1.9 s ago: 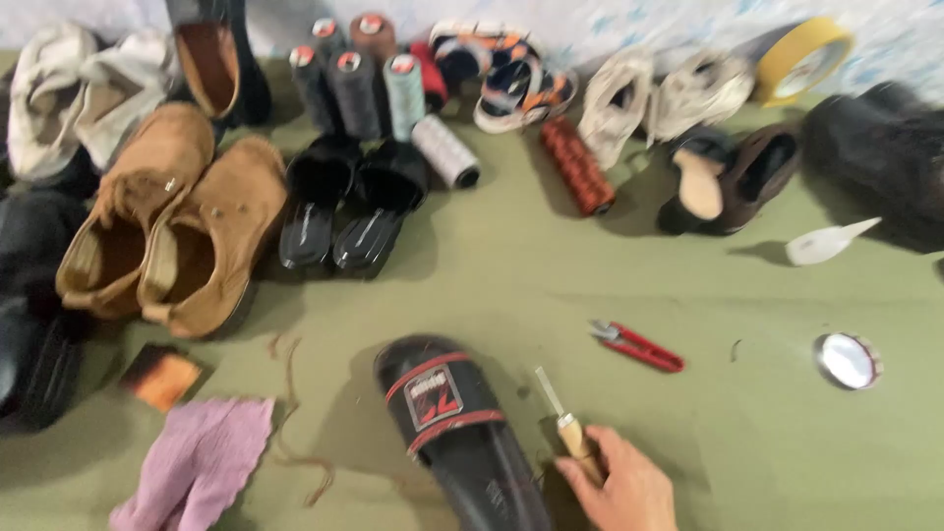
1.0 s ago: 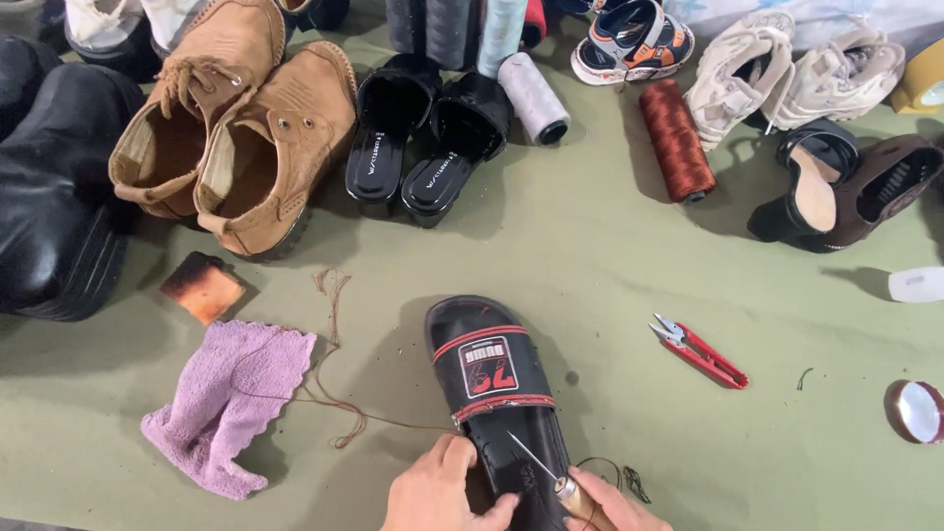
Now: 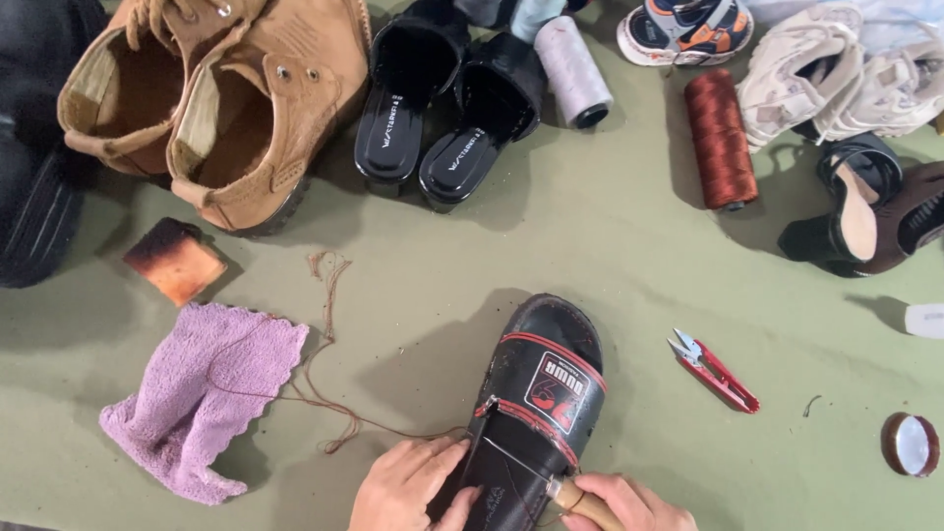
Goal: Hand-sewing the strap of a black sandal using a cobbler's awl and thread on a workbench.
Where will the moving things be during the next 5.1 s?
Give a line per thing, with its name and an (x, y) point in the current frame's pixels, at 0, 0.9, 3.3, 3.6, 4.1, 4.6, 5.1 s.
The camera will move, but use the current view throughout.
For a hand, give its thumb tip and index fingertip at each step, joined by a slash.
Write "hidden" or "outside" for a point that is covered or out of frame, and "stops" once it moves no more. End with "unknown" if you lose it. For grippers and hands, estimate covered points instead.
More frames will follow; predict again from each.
black slide sandal with red trim: (531, 420) (529, 415) (525, 396) (525, 399) (505, 445) (519, 439) (518, 436)
wooden-handled awl: (561, 491) (575, 490) hidden (563, 486) (539, 474) (546, 493) (547, 494)
left hand: (474, 482)/(464, 443) (475, 482)/(467, 447) (458, 456)/(459, 456) (482, 491)/(469, 446) (473, 515)/(466, 465) (450, 482)/(459, 443) (458, 464)/(461, 469)
right hand: (570, 502)/(581, 487) outside/(586, 478) unknown

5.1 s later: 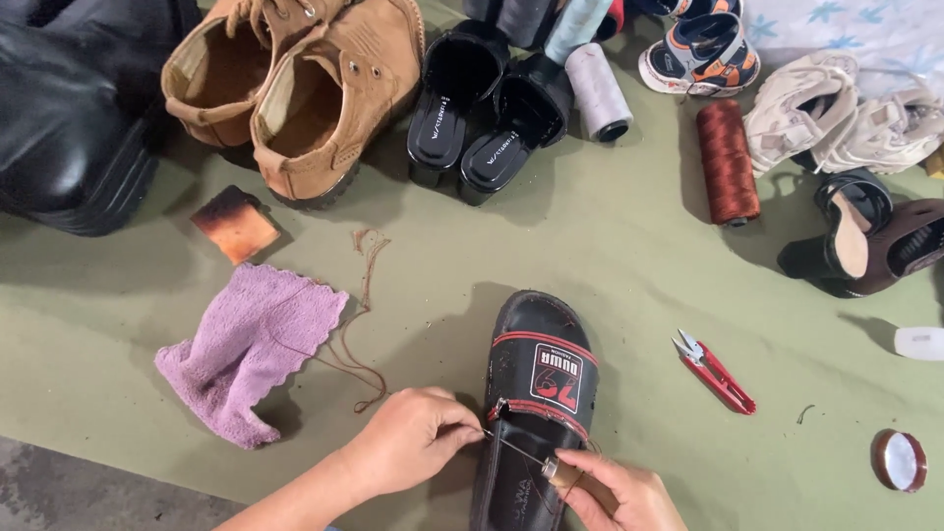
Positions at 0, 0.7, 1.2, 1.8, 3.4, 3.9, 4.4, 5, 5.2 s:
black slide sandal with red trim: (531, 413) (534, 406) (537, 406) (544, 394) (564, 407) (528, 387) (531, 381) (524, 389) (524, 389)
wooden-handled awl: (555, 471) (557, 467) (553, 479) (545, 461) hidden hidden outside (575, 513) (573, 521)
length of brown thread: (369, 375) (370, 374) (368, 371) (381, 376) hidden hidden (376, 408) (384, 397) (385, 395)
left hand: (475, 431)/(478, 437) (481, 412)/(483, 415) (446, 386)/(459, 368) (513, 440)/(498, 373) (510, 448)/(523, 389) (497, 437)/(478, 365) (532, 433)/(527, 431) (505, 451)/(506, 452) (498, 445)/(523, 448)

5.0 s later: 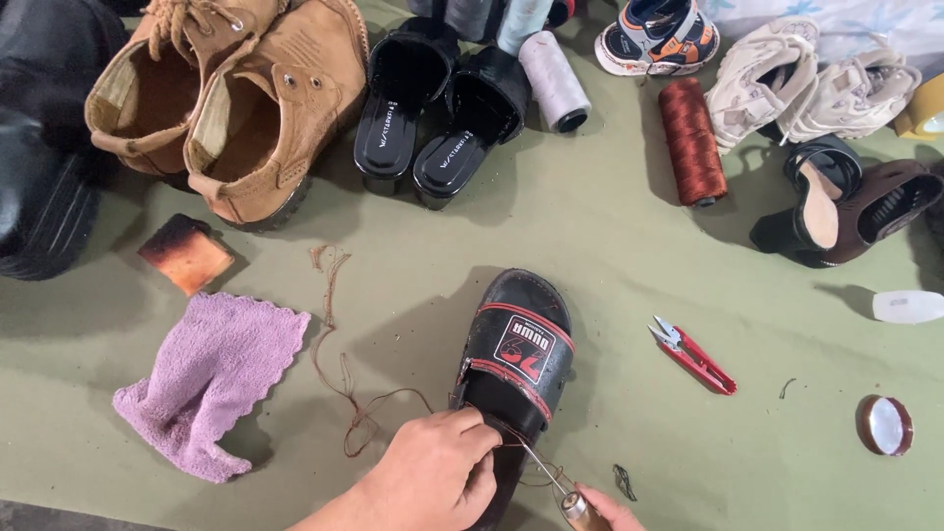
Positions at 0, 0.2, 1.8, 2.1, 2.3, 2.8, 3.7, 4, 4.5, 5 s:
wooden-handled awl: (572, 504) (571, 514) (642, 460) stops
length of brown thread: (363, 413) (363, 412) (347, 421) (351, 406) (354, 403) (442, 407) (466, 405) (467, 407) (451, 412) (395, 401)
left hand: (483, 460)/(484, 461) (475, 454)/(503, 454) (352, 425)/(352, 442) unknown
right hand: (568, 521)/(571, 486) outside/(571, 495) (617, 486)/(631, 447) outside outside (853, 514)/(873, 517) (493, 442)/(506, 425) (495, 442)/(512, 422) (509, 452)/(534, 415) (511, 452)/(535, 417)

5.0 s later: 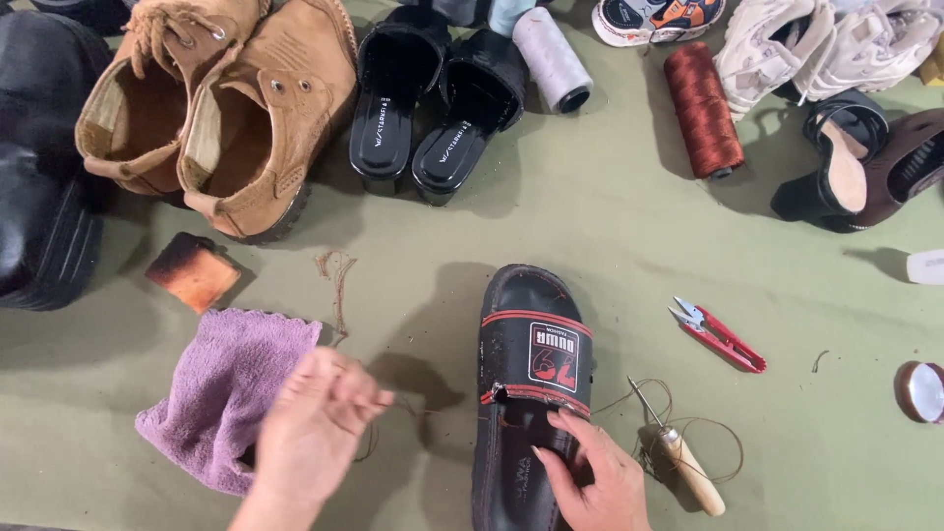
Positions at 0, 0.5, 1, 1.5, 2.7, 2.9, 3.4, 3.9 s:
black slide sandal with red trim: (529, 398) (523, 396) (524, 389) (524, 389) (532, 390) (540, 390) (523, 382) (525, 380)
length of brown thread: (420, 409) (408, 389) (472, 418) (481, 411) (473, 405) (480, 407) (486, 409) (477, 392)
left hand: (330, 362)/(334, 392) (376, 394)/(371, 378) (463, 430)/(463, 425) (435, 384)/(431, 409) (429, 357)/(422, 382) (431, 357)/(427, 383) (451, 315)/(439, 337) (451, 301)/(440, 323)
right hand: (542, 450)/(563, 414) (534, 451)/(537, 424) (551, 493)/(552, 474) (518, 474)/(521, 491) (549, 428)/(538, 442) (558, 428)/(546, 452) (529, 429)/(520, 444) (512, 433)/(514, 450)

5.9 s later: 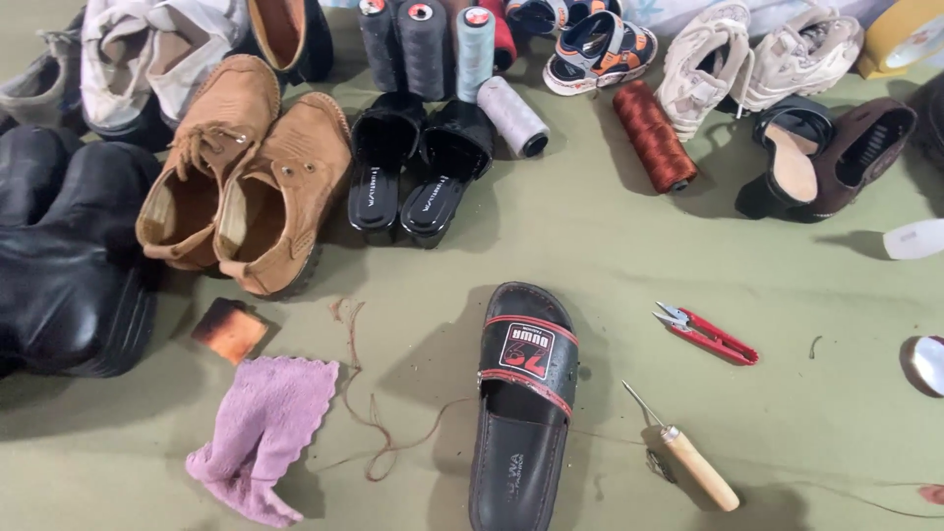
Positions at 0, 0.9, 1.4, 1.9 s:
wooden-handled awl: (680, 445) hidden hidden (590, 506)
length of brown thread: (450, 406) (380, 446) stops
left hand: (213, 474)/(226, 460) (506, 443)/(476, 429) (482, 455)/(464, 432) (479, 459)/(467, 424)

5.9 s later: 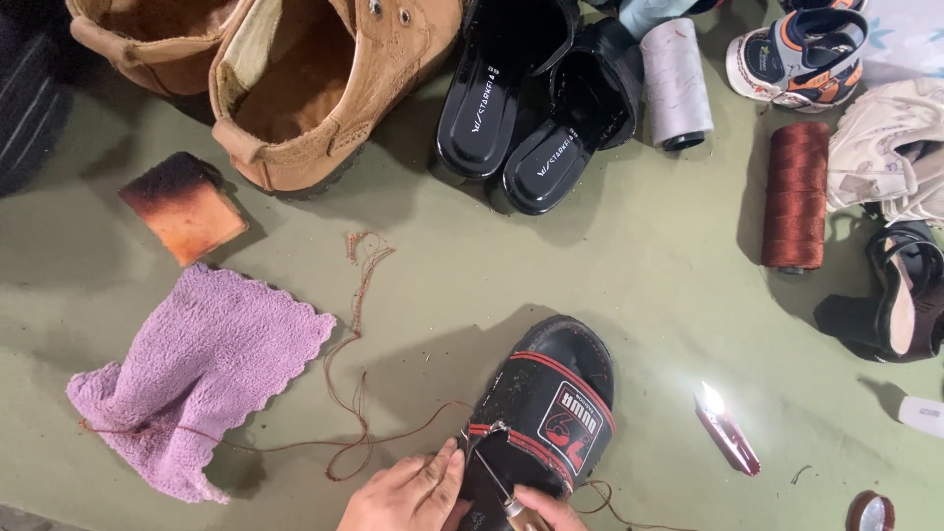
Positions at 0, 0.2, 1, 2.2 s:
black slide sandal with red trim: (534, 435) (531, 435) (513, 459) (519, 454)
length of brown thread: (428, 422) (428, 422) (369, 417) (357, 399)
left hand: (462, 491)/(458, 452) (464, 488)/(459, 448) (448, 472)/(466, 442) (447, 459)/(467, 434)
right hand: (509, 480)/(475, 472) (527, 513)/(516, 478) outside/(522, 489) outside/(523, 489)

